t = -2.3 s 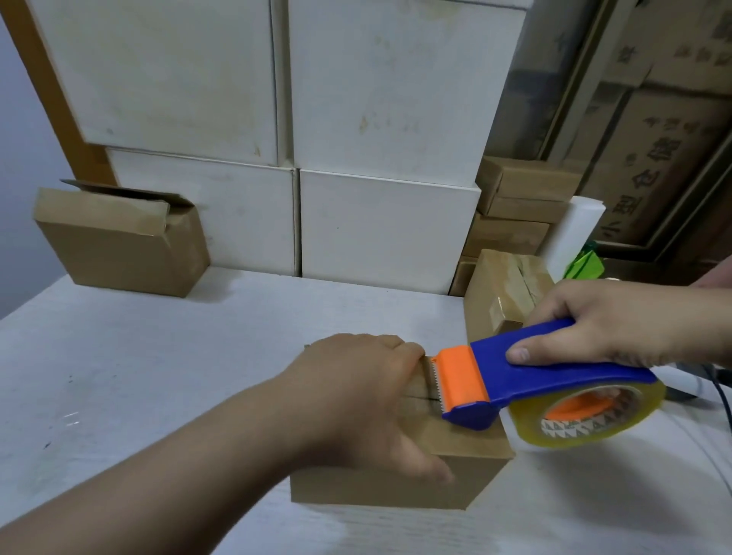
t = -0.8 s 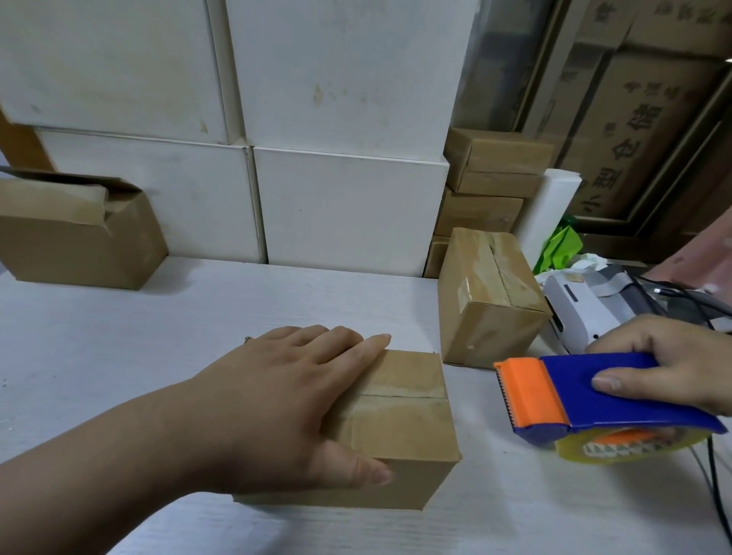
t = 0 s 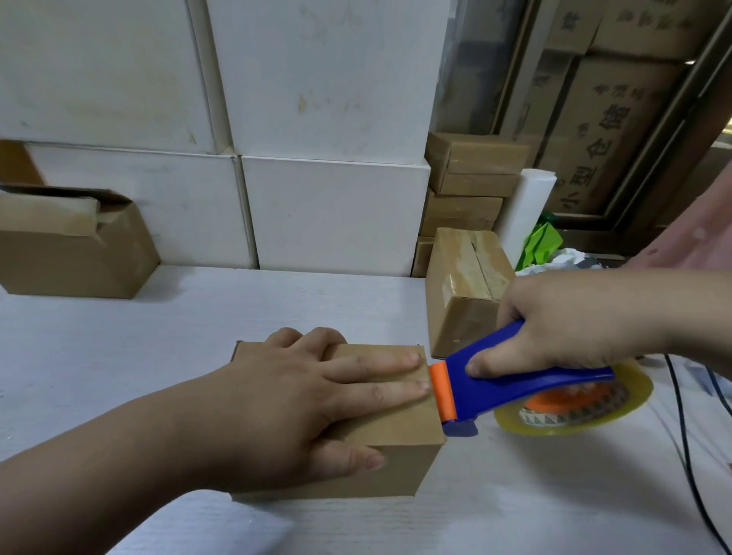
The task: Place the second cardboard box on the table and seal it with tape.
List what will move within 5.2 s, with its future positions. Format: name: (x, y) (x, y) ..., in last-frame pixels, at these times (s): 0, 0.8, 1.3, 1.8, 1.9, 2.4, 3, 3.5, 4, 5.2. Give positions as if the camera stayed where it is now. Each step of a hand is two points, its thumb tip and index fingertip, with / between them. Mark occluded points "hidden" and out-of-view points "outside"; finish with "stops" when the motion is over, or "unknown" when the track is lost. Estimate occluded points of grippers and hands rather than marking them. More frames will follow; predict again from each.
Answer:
small brown cardboard box: (341, 421) hidden hidden (311, 412) (311, 412) (311, 412) (311, 412) (311, 412) (311, 412) (317, 391)
blue and orange tape dispenser: (538, 383) hidden hidden hidden hidden (427, 396) (494, 420) (475, 417) (475, 415) (470, 419)

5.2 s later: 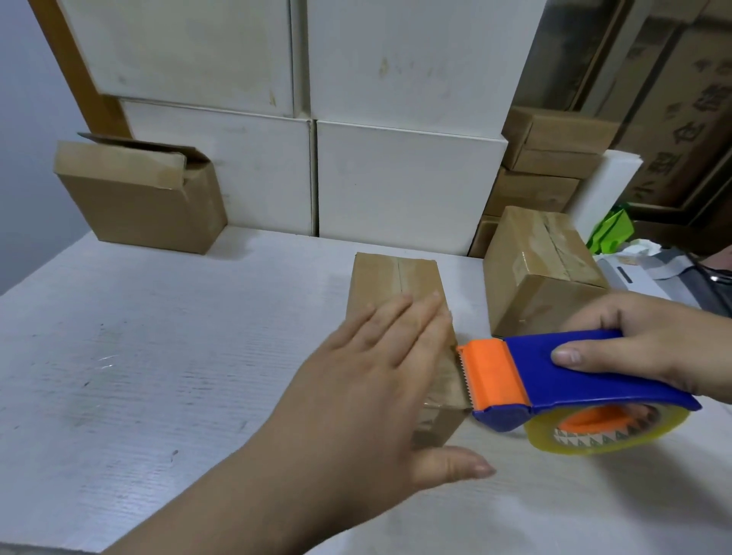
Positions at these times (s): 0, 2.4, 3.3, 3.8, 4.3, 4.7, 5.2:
small brown cardboard box: (403, 349) (397, 353) (393, 399) stops
blue and orange tape dispenser: (578, 387) (596, 386) hidden hidden (615, 279) (643, 277) (598, 278)
left hand: (494, 462)/(442, 316) (437, 455)/(444, 410) (410, 170)/(432, 239) (470, 219)/(496, 237) (450, 247)/(480, 266) (316, 225)/(326, 240) (336, 249)/(331, 276)
right hand: (583, 341)/(549, 379) (552, 374)/(636, 395) unknown

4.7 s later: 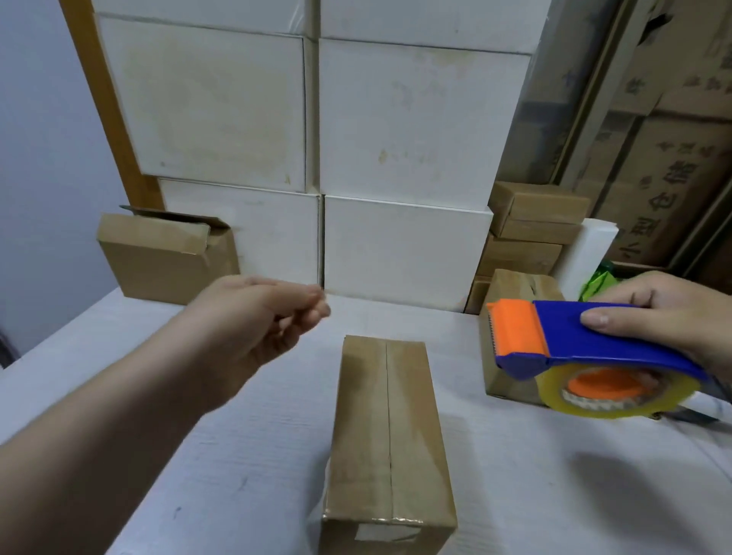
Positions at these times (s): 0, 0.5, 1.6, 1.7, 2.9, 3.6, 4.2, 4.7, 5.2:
small brown cardboard box: (387, 452) (387, 452) (387, 452) (387, 452) (387, 452) (387, 452) (433, 453) (408, 462) (386, 466)
blue and orange tape dispenser: (592, 352) (565, 348) (567, 347) (567, 347) (563, 346) (565, 356) (559, 372) (552, 372) (548, 389)
left hand: (319, 296)/(328, 308) (337, 314)/(332, 339) (348, 323)/(345, 350) (346, 322)/(343, 350) (344, 319)/(342, 343) (347, 326)/(346, 341) (336, 344)/(357, 346) (457, 350)/(456, 316) (449, 365)/(467, 330)
right hand: (601, 325)/(566, 359) (551, 313)/(556, 350) (542, 314)/(557, 352) (551, 313)/(560, 352) (553, 319)/(557, 354) (536, 335)/(546, 365) (523, 336)/(540, 370) (524, 335)/(533, 363) (511, 354)/(527, 381)

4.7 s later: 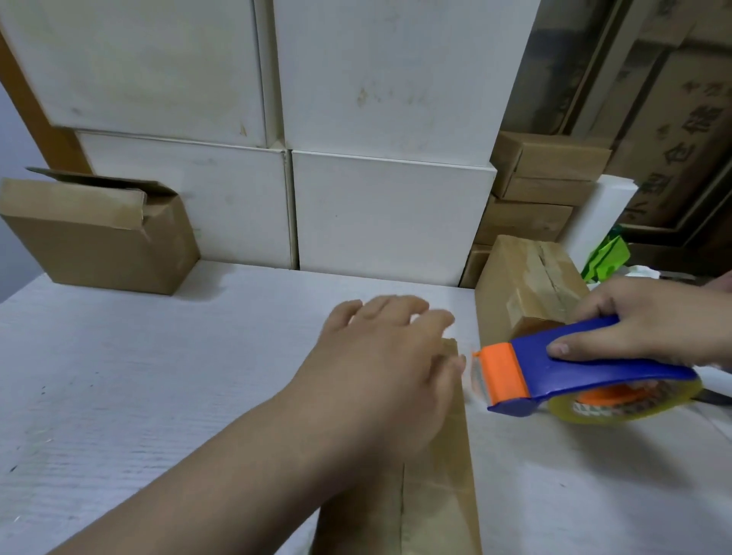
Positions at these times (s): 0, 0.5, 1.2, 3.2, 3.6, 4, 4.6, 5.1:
small brown cardboard box: (400, 463) (382, 469) (377, 472) (375, 424) (375, 424) (375, 424) (393, 378) (446, 276)
blue and orange tape dispenser: (583, 372) (576, 391) (564, 372) hidden hidden hidden outside outside
left hand: (462, 347)/(458, 300) (452, 366)/(473, 318) (452, 370)/(471, 356) unknown
right hand: (550, 328)/(554, 356) (530, 349)/(545, 378) (472, 344)/(528, 355) unknown

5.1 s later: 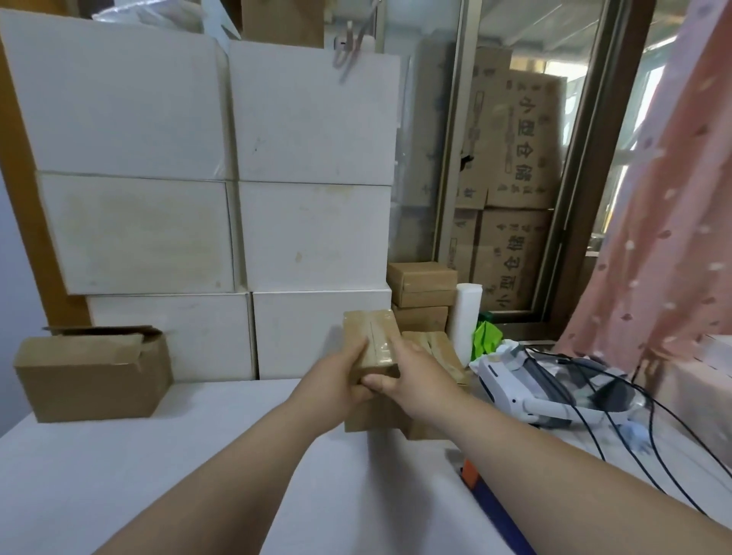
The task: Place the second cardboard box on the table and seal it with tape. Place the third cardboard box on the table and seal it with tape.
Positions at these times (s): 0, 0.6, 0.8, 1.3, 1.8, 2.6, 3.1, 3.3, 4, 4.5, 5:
small brown cardboard box: (374, 366) (390, 381) (389, 384) (395, 383) (394, 392) (410, 386) (407, 385) stops
small brown cardboard box with loose flaps: (94, 375) (94, 375) (94, 375) (94, 375) (94, 375) (94, 375) (106, 374) (117, 373) (148, 383) (267, 411) (302, 480)
left hand: (377, 386)/(365, 335) (398, 397)/(385, 351) (398, 400)/(385, 356) (402, 407)/(377, 350) (382, 329)/(362, 325) (276, 355)/(272, 358) (39, 384)/(36, 353) (61, 353)/(50, 316) (104, 347)/(112, 344) (222, 387)/(235, 377) (265, 465)/(275, 442)
right hand: (361, 373)/(381, 341) (387, 385)/(403, 352) (388, 390)/(401, 355) (387, 389)/(401, 353) (388, 391)/(401, 352) (388, 379)/(402, 363) (81, 372)/(115, 312) (78, 379)/(108, 320) (154, 376)/(154, 336) (274, 413)/(268, 362) (320, 494)/(308, 423)

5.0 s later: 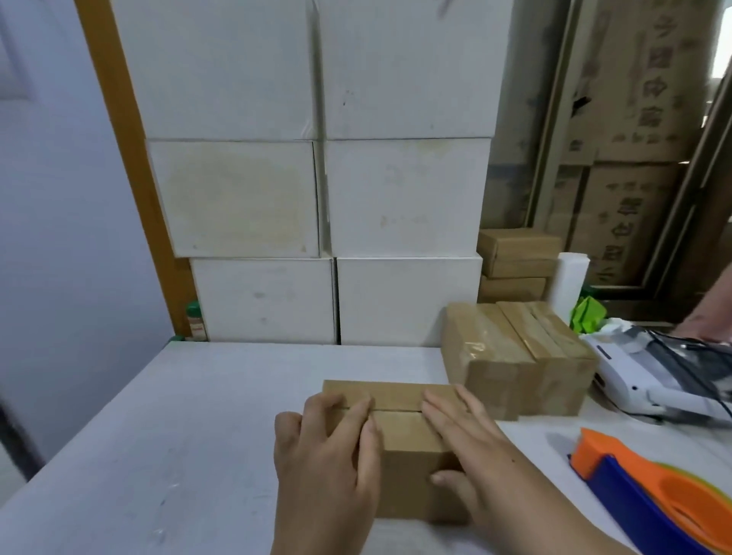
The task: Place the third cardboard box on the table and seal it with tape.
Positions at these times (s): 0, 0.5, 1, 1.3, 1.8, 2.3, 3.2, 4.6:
blue and orange tape dispenser: (654, 498) (654, 498) (654, 498) (654, 498) (662, 501) (647, 495) (461, 375) (425, 385)
small brown cardboard box with loose flaps: (395, 446) (401, 466) (400, 459) (399, 458) (408, 455) (402, 461) (395, 463) (397, 467)
left hand: (373, 430)/(377, 408) (377, 454)/(378, 429) (392, 468)/(380, 423) (389, 474)/(378, 424) (391, 465)/(378, 427) (385, 473)/(376, 430) (387, 469)/(378, 427) (324, 392)/(334, 402)
right hand: (426, 465)/(410, 392) (424, 501)/(408, 425) (424, 478)/(424, 430) (422, 473)/(419, 426) (560, 445)/(570, 428) (592, 481)/(647, 459) (457, 329)/(426, 346) (389, 341)/(382, 366)

